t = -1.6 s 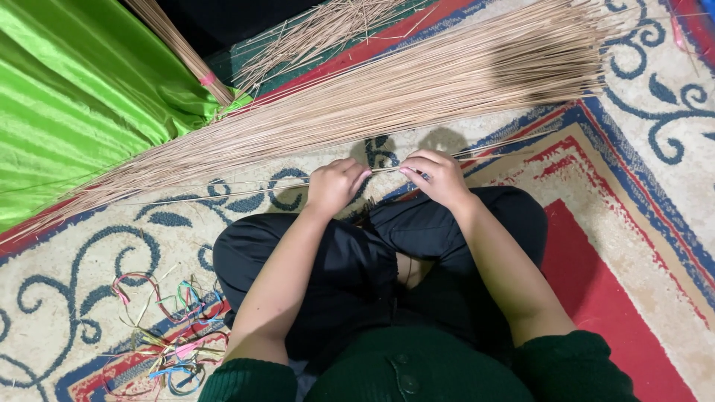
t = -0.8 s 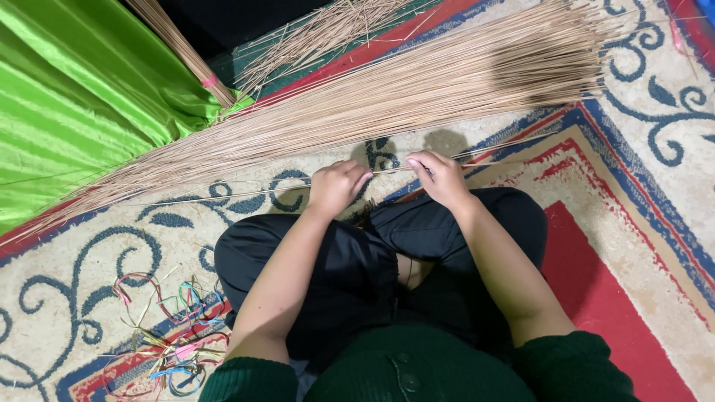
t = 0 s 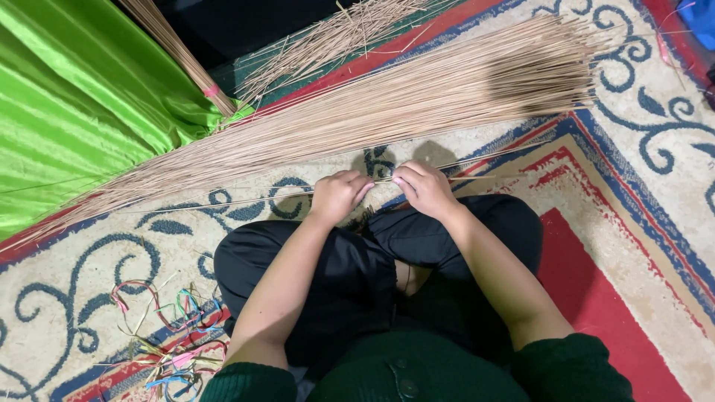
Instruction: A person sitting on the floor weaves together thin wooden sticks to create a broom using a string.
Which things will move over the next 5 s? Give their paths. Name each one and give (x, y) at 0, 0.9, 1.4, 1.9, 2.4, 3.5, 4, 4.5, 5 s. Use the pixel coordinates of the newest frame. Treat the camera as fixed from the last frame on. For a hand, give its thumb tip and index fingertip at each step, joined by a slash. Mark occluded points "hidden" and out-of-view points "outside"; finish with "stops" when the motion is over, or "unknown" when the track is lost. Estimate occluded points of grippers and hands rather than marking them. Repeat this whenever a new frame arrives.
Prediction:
left hand: (373, 184)/(367, 184) (380, 185)/(375, 186) (374, 181)/(368, 182) (358, 174)/(348, 176) (357, 172)/(347, 174) (368, 177)/(364, 177) (353, 167)/(353, 169) (366, 178)/(367, 175) (362, 178)/(359, 176)
right hand: (396, 177)/(393, 176) (391, 183)/(392, 181) (389, 185)/(389, 183) (428, 162)/(431, 161) (437, 161)/(438, 159) (408, 171)/(408, 168) stops

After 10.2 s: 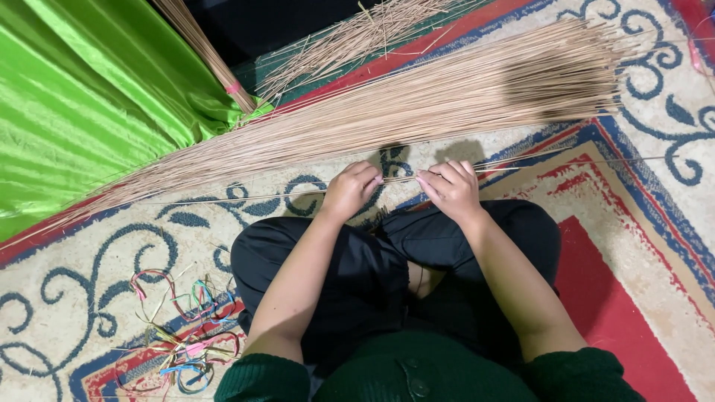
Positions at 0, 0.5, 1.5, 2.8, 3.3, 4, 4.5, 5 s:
left hand: (381, 181)/(377, 181) (382, 180)/(376, 180) (382, 180)/(376, 182) (369, 174)/(365, 174) (367, 172)/(363, 171) (371, 175)/(366, 175) (380, 181)/(374, 182) (382, 188)/(379, 187)
right hand: (419, 175)/(419, 175) (420, 175)/(420, 173) (421, 174)/(421, 172) (431, 165)/(432, 162) (423, 171)/(419, 168) (417, 176)/(411, 172) (410, 182)/(404, 179) (412, 187)/(403, 183)

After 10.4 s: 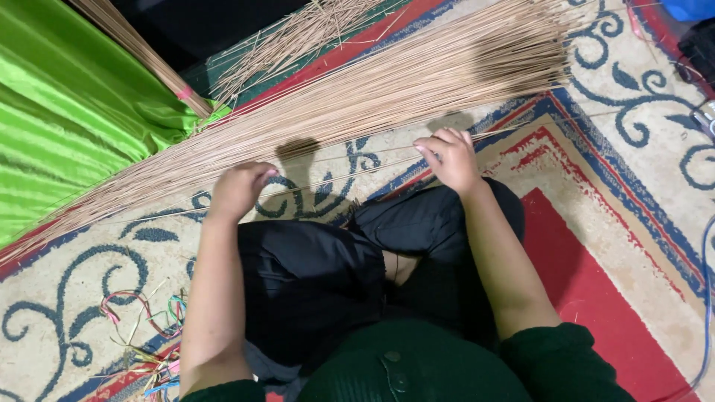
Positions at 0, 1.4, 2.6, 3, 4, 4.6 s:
thin wooden stick strands: (363, 154) (349, 174) stops
thin pale wooden stick: hidden hidden (309, 150) (311, 148) (304, 174) (293, 165)
left hand: (275, 174)/(278, 171) (296, 202)/(287, 187) (294, 158)/(295, 157) (306, 163)/(299, 155) (318, 178)/(314, 174) (284, 165)/(268, 181)
right hand: (418, 148)/(416, 144) (423, 165)/(422, 151) (391, 133)/(394, 129) (394, 131)/(396, 128) (382, 158)/(378, 155) (428, 143)/(429, 138)

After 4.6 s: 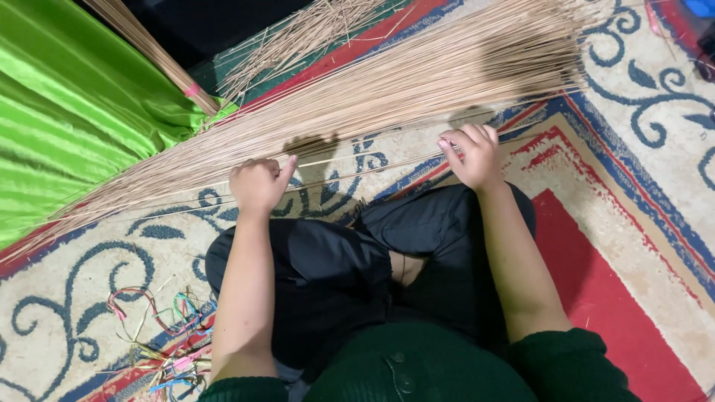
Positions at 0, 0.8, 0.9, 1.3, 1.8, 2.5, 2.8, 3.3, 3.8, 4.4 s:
thin pale wooden stick: (302, 165) (290, 169) (289, 168) (291, 169) (284, 179) (259, 205) (269, 193) stops
left hand: (292, 165)/(276, 181) (328, 165)/(320, 167) (324, 164)/(317, 167) (315, 169)/(310, 168) (332, 173)/(328, 171) (368, 181)/(362, 179) (358, 174)/(354, 171) (365, 177)/(362, 175) (361, 174)/(357, 172) (361, 177)/(353, 175)
right hand: (440, 143)/(441, 138) (412, 150)/(409, 146) (418, 148)/(415, 144) (415, 150)/(413, 147) (408, 156)/(404, 155) (374, 178)/(371, 174) (390, 166)/(389, 162) stops

